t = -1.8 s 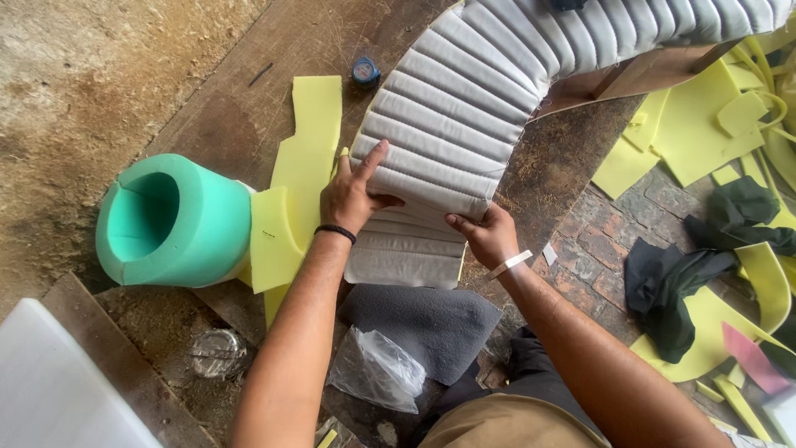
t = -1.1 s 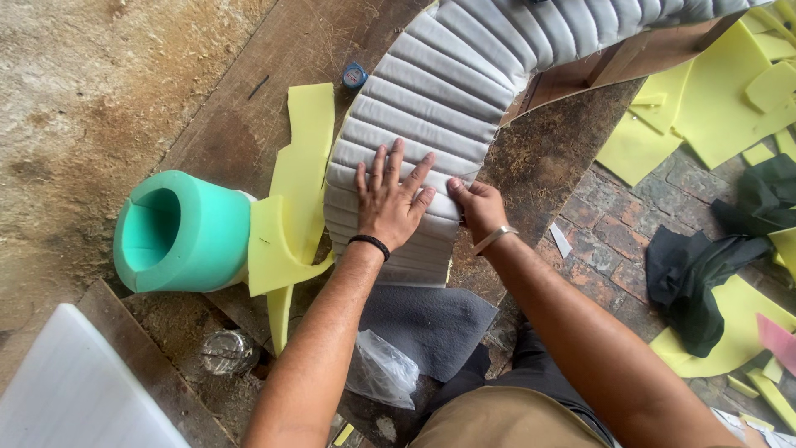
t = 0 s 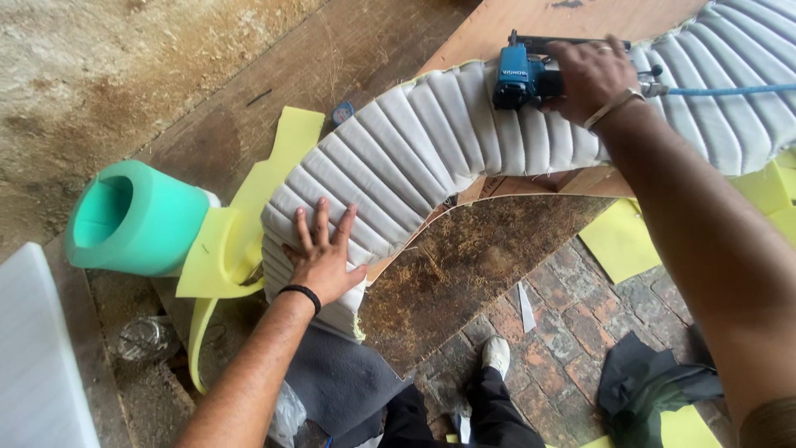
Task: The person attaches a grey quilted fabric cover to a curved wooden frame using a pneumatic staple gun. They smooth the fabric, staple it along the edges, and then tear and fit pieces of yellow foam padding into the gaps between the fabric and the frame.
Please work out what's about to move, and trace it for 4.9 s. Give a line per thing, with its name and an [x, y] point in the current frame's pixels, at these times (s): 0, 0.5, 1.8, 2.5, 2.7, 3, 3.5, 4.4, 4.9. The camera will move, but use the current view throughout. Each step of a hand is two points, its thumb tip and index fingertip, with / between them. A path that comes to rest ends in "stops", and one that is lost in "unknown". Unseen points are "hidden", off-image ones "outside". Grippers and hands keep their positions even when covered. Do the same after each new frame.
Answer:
blue pneumatic staple gun: [547, 75] [463, 267] [444, 301] [452, 285] [435, 278] [425, 275] [426, 280] [401, 294] [421, 300]
left hand: [365, 272]/[352, 204] [377, 269]/[357, 199] [402, 249]/[382, 202] [411, 224]/[417, 172] [411, 227]/[422, 172] [414, 223]/[425, 171] [387, 248]/[382, 192] [364, 270]/[350, 208] [368, 266]/[354, 206]
right hand: [546, 111]/[551, 45] [448, 291]/[451, 258] [458, 339]/[458, 294] [470, 276]/[451, 273] [459, 263]/[438, 257] [455, 264]/[434, 259] [456, 266]/[436, 269] [416, 276]/[401, 285] [438, 285]/[419, 297]

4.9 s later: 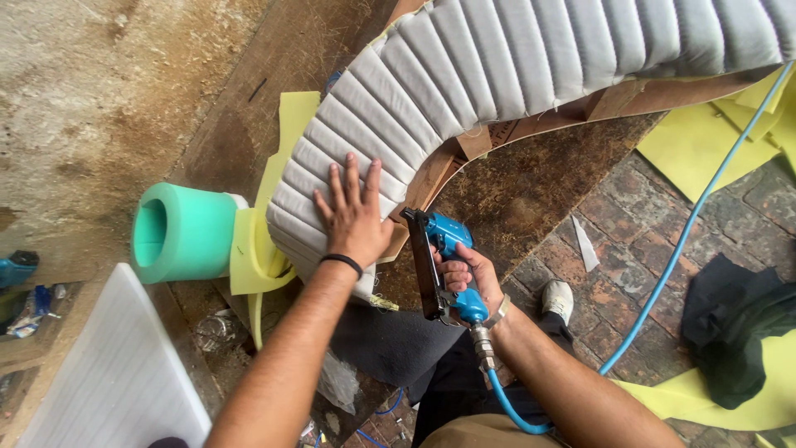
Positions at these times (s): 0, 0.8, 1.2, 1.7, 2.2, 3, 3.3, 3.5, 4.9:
blue pneumatic staple gun: [448, 261] [446, 260] [442, 211] [390, 145] [410, 114] [398, 112] [406, 119] [405, 122] [389, 135]
bunch of yellow foam offcuts: [259, 224] [259, 224] [259, 224] [259, 224] [259, 224] [185, 76] [189, 66] stops
left hand: [389, 223]/[373, 160] [352, 218]/[353, 173] [415, 249]/[365, 196] [353, 197]/[340, 167] [366, 227]/[370, 234] [220, 92]/[220, 85] [217, 109]/[219, 107] [213, 104]/[219, 106] [301, 150]/[302, 136]
right hand: [460, 245]/[440, 256] [453, 246]/[431, 255] [441, 225]/[418, 215] [387, 157]/[378, 143] [409, 120]/[403, 108] [396, 121]/[397, 114] [401, 131]/[403, 123] [404, 134]/[403, 126] [388, 151]/[380, 123]

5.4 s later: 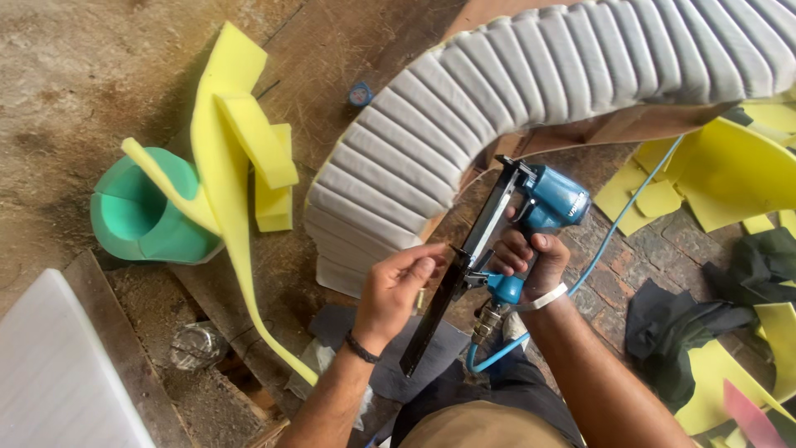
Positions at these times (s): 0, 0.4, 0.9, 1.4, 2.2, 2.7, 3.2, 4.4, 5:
blue pneumatic staple gun: [522, 224] [514, 242] [508, 297] [519, 316] [458, 300] [455, 302] [453, 321] [567, 251] [562, 240]
strip of staples: [491, 214] [482, 253] hidden hidden hidden hidden hidden hidden hidden
left hand: [435, 255]/[444, 240] [464, 251]/[465, 231] [434, 316]/[450, 287] [459, 353]/[484, 339] [378, 264]/[379, 205] [389, 274]/[388, 217] [380, 272]/[377, 217] [539, 173]/[578, 133] [554, 194]/[585, 125]
right hand: [539, 236]/[510, 213] [536, 253]/[498, 238] [529, 300]/[485, 294] [524, 315]/[492, 309] [474, 277]/[449, 297] [465, 272]/[445, 291] [456, 291]/[443, 318] [583, 243]/[563, 242] [577, 228]/[564, 227]

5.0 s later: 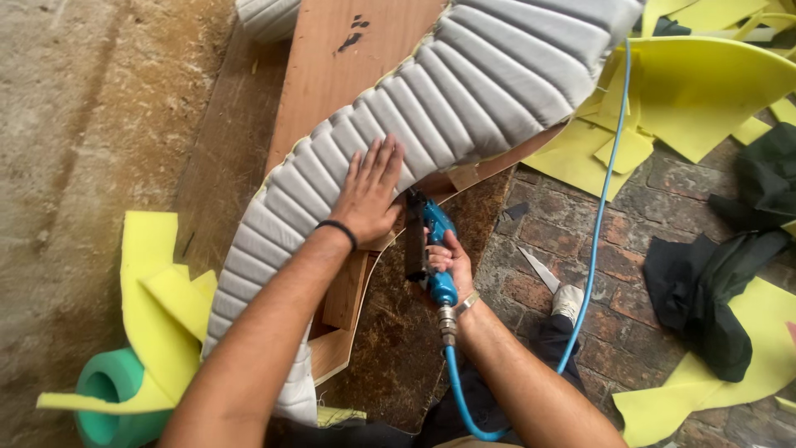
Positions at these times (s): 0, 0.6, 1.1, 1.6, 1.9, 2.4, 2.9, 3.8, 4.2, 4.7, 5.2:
blue pneumatic staple gun: [433, 243] [423, 249] [420, 254] [516, 267] [553, 209] [570, 171] [551, 182] [547, 205] [527, 206] [576, 245] [703, 115]
left hand: [399, 207]/[397, 146] [376, 215]/[375, 154] [354, 179]/[372, 148] [493, 139]/[480, 96] [502, 133]/[520, 82] [515, 122]/[546, 73] [504, 124]/[546, 69] [497, 172]/[502, 103] [485, 166]/[495, 98] [506, 166]/[475, 119] [618, 47]/[574, 4]
right hand: [450, 229]/[431, 231] [440, 234]/[419, 240] [435, 236]/[411, 245] [535, 255]/[505, 254] [571, 194]/[541, 195] [589, 154]/[563, 156] [570, 167]/[547, 171] [558, 186]/[539, 193] [542, 191]/[518, 196] [588, 229]/[559, 232] [721, 94]/[684, 105]

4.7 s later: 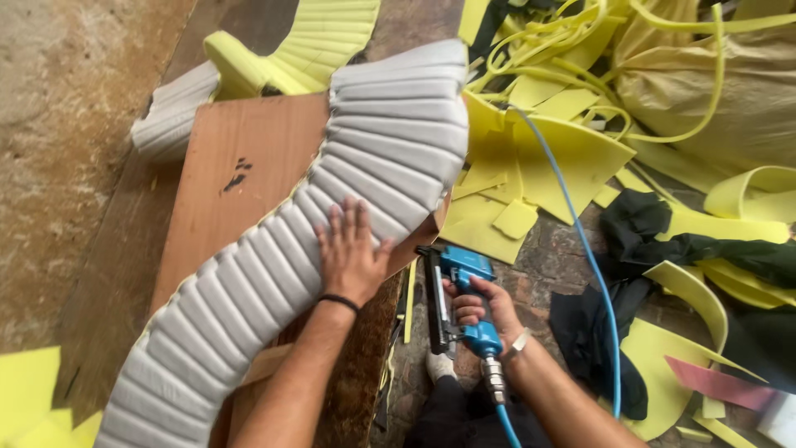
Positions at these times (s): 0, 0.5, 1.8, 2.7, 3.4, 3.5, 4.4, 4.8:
grey quilted fabric cover: [274, 261] [274, 261] [274, 261] [274, 261] [274, 261] [274, 261] [274, 261] [289, 211]
curved wooden frame: [236, 177] [236, 177] [236, 177] [236, 177] [236, 177] [236, 177] [236, 177] [231, 121]
blue pneumatic staple gun: [463, 292] [541, 167] [512, 139] [505, 154] [510, 165] [511, 164] [460, 133] [372, 114]
left hand: [389, 237]/[356, 199] [464, 119]/[420, 88] [455, 121]/[437, 74] [449, 150]/[426, 97] [450, 173]/[420, 111] [447, 147]/[416, 106] [381, 176]/[385, 150] [310, 206]/[277, 187]
right hand: [470, 276]/[448, 283] [551, 149]/[525, 160] [515, 122]/[502, 136] [506, 135]/[495, 150] [509, 150]/[496, 163] [510, 147]/[497, 160] [461, 135]/[465, 139] [384, 138]/[372, 108]

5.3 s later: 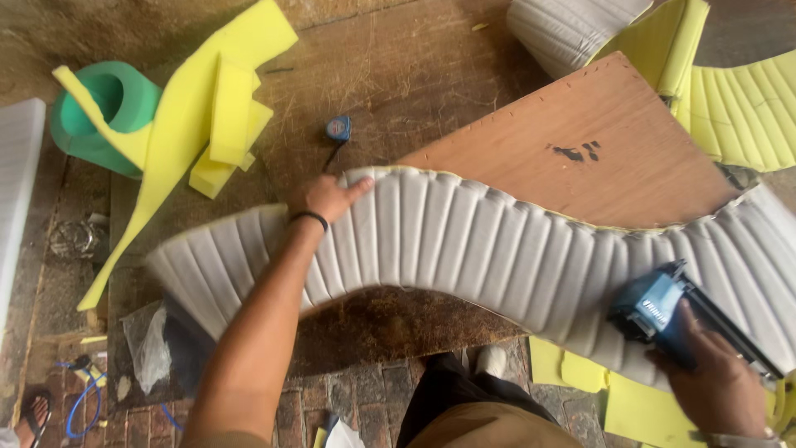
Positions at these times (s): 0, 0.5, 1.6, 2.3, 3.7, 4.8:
grey quilted fabric cover: [498, 255] [569, 300] [591, 314] [497, 251] [484, 380] [467, 403]
curved wooden frame: [575, 156] [658, 199] [770, 208] [663, 173] [665, 339] [665, 339]
blue pneumatic staple gun: [678, 321] [581, 288] [640, 295] outside outside outside
left hand: [371, 183]/[338, 193] [431, 264]/[394, 259] [528, 367]/[579, 337] [482, 276]/[485, 218] outside outside
right hand: [648, 355]/[680, 300] [567, 328]/[562, 281] [614, 320]/[649, 272] outside outside outside

